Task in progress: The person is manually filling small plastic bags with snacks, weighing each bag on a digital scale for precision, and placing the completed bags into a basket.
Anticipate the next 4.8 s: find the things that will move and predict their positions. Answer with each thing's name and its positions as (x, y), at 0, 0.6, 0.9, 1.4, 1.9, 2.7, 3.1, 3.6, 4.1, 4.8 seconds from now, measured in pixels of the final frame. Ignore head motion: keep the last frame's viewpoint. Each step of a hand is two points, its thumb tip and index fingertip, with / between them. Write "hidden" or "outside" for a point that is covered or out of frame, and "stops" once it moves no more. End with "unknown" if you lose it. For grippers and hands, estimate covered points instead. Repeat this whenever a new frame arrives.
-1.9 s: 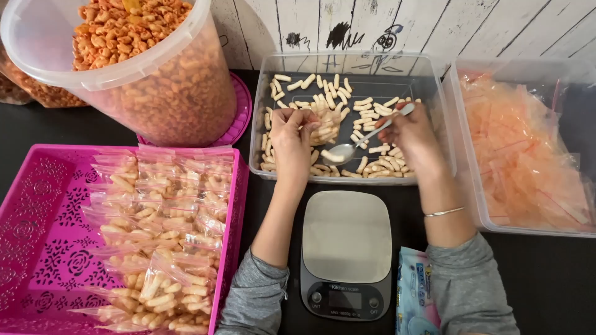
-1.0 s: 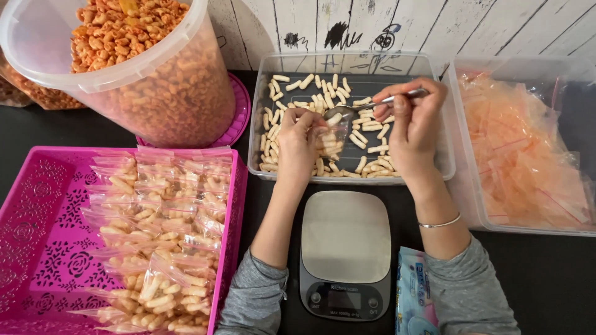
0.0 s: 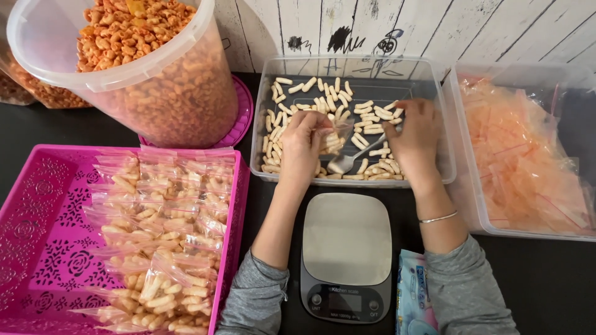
metal spoon: (364, 151) (365, 169) stops
small zip bag of snack sticks: (335, 136) (339, 137) (333, 142) (335, 140) (333, 141) (335, 140) (336, 144) (340, 145) (342, 137) (351, 151)
left hand: (332, 127)/(327, 128) (326, 126)/(319, 115) (330, 128)/(328, 127) (332, 126)/(329, 123) (333, 141)/(327, 119) (331, 123)/(328, 122) (333, 127)/(329, 126) (337, 132)/(330, 127) (345, 137)/(332, 112) (353, 135)/(347, 125)
right hand: (384, 126)/(398, 108) (349, 125)/(352, 118) (339, 135)/(342, 126) (343, 128)/(344, 119) (339, 132)/(342, 125) (346, 125)/(347, 126) (341, 129)/(346, 128) (341, 131)/(351, 114) (349, 125)/(365, 105) (364, 129)/(381, 109)

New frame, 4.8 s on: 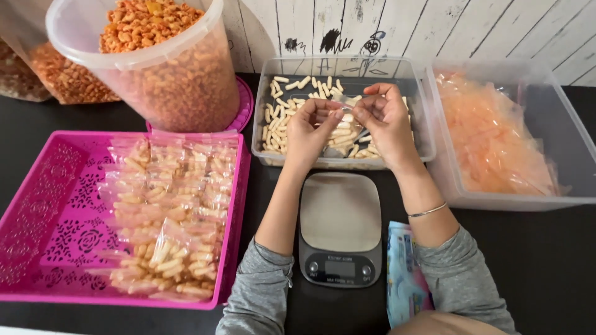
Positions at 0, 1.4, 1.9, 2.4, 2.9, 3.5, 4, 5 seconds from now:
small zip bag of snack sticks: (343, 128) (338, 208) (338, 211) (338, 210) (343, 199) (363, 140) (357, 128) (356, 119)
left hand: (344, 112)/(339, 105) (320, 190)/(317, 177) (305, 187)/(308, 183) (314, 194)/(317, 189) (331, 197)/(316, 177) (358, 127)/(352, 127) (354, 109)/(349, 112) (360, 124)/(351, 119)
right hand: (353, 110)/(368, 91) (363, 174)/(377, 168) (372, 176)/(380, 172) (366, 179)/(375, 175) (354, 185)/(365, 174) (370, 129)/(376, 123) (363, 117)/(363, 110) (369, 114)/(378, 100)

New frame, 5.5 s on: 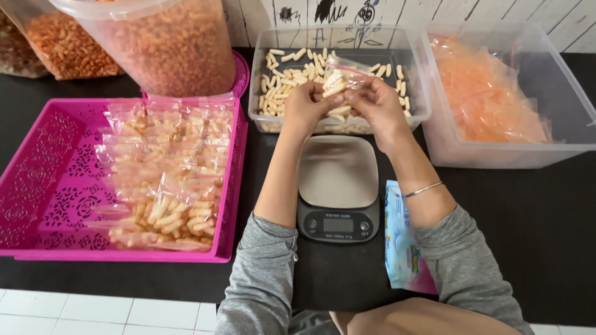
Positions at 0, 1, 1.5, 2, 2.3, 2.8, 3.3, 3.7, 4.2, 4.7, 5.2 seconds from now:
small zip bag of snack sticks: (340, 87) (335, 158) (336, 168) (336, 168) (336, 168) (337, 165) (351, 134) (357, 108) (357, 91) stops
left hand: (341, 99)/(327, 93) (328, 139)/(325, 133) (315, 133)/(309, 134) (308, 128)/(305, 133) (308, 127)/(307, 132) (316, 135)/(313, 135) (348, 137)/(341, 128) (352, 116)/(340, 111) (353, 90)/(342, 76) (351, 85)/(342, 75) (347, 71)/(347, 82)
right hand: (346, 95)/(354, 81) (345, 132)/(349, 122) (364, 127)/(371, 120) (368, 125)/(373, 120) (366, 126)/(371, 121) (354, 139)/(361, 123) (364, 106)/(374, 86) (366, 87)/(374, 72) (356, 83)/(362, 71) (361, 75)/(367, 70) (360, 70)/(360, 74)

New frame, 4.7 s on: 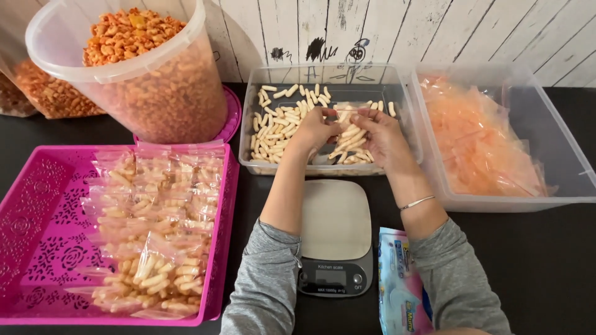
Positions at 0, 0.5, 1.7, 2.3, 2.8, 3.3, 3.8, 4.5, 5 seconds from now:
small zip bag of snack sticks: (349, 133) (349, 133) (346, 135) (330, 194) (330, 206) (329, 206) (329, 206) (329, 204) (324, 217)
left hand: (342, 128)/(333, 115) (338, 111)/(338, 122) (345, 151)/(335, 134) (327, 174)/(324, 174) (320, 191)/(318, 188) (314, 180)/(303, 177) (312, 180)/(303, 177) (318, 181)/(299, 167) (328, 187)/(328, 179)
right hand: (352, 117)/(358, 111) (351, 113)/(351, 115) (343, 140)/(350, 129) (340, 177)/(341, 172) (340, 191)/(348, 179) (355, 174)/(373, 162) (357, 176)/(368, 166) (343, 180)/(350, 164) (329, 192)/(333, 181)

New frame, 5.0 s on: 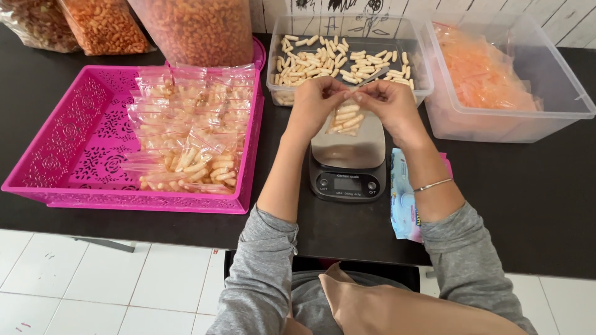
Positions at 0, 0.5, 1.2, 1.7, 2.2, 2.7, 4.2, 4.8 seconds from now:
small zip bag of snack sticks: (346, 114) (344, 105) (204, 87) (115, 105) (102, 107) (142, 142) (151, 141) (159, 135)
left hand: (350, 97)/(349, 91) (337, 80)/(336, 81) (187, 65)/(185, 73) (92, 89)/(93, 96) (81, 94)/(89, 94) (128, 128)/(136, 130) (140, 128)/(137, 118) (172, 98)/(168, 94)
right hand: (351, 97)/(355, 90) (366, 87)/(369, 80) (226, 66)/(230, 68) (132, 90)/(132, 87) (111, 98)/(115, 92) (140, 131)/(140, 125) (150, 116)/(155, 117) (184, 98)/(183, 97)

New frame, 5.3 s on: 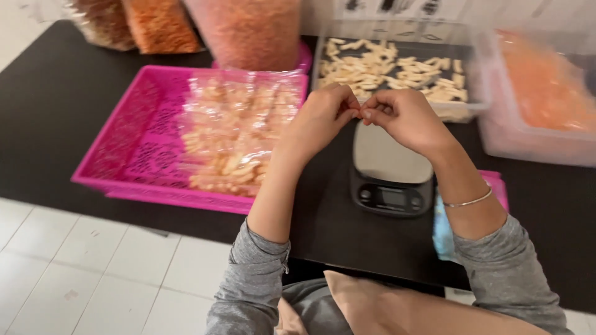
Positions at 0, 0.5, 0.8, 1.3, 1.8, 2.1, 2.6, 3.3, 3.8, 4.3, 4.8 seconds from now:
empty clear zip bag: hidden hidden hidden (547, 124) (560, 94) (561, 91) (555, 90) (528, 63) (451, 32) (393, 55) (390, 58)
left hand: (357, 115)/(353, 108) (470, 122)/(471, 112) (535, 100)/(535, 89) (535, 120)/(544, 108) (546, 97)/(541, 95) (544, 87)/(538, 84) (541, 86)/(533, 84) (515, 48)/(512, 49) (433, 34)/(431, 33) (391, 44)/(367, 33) (383, 59)/(376, 27)
right hand: (364, 116)/(362, 117) (476, 124)/(475, 123) (540, 94)/(540, 94) (549, 131)/(559, 135) (588, 77)/(571, 81) (566, 97)/(573, 88) (573, 87)/(575, 83) (568, 95)/(582, 82) (467, 43)/(469, 39) (403, 75)/(402, 60) (406, 67)/(418, 52)

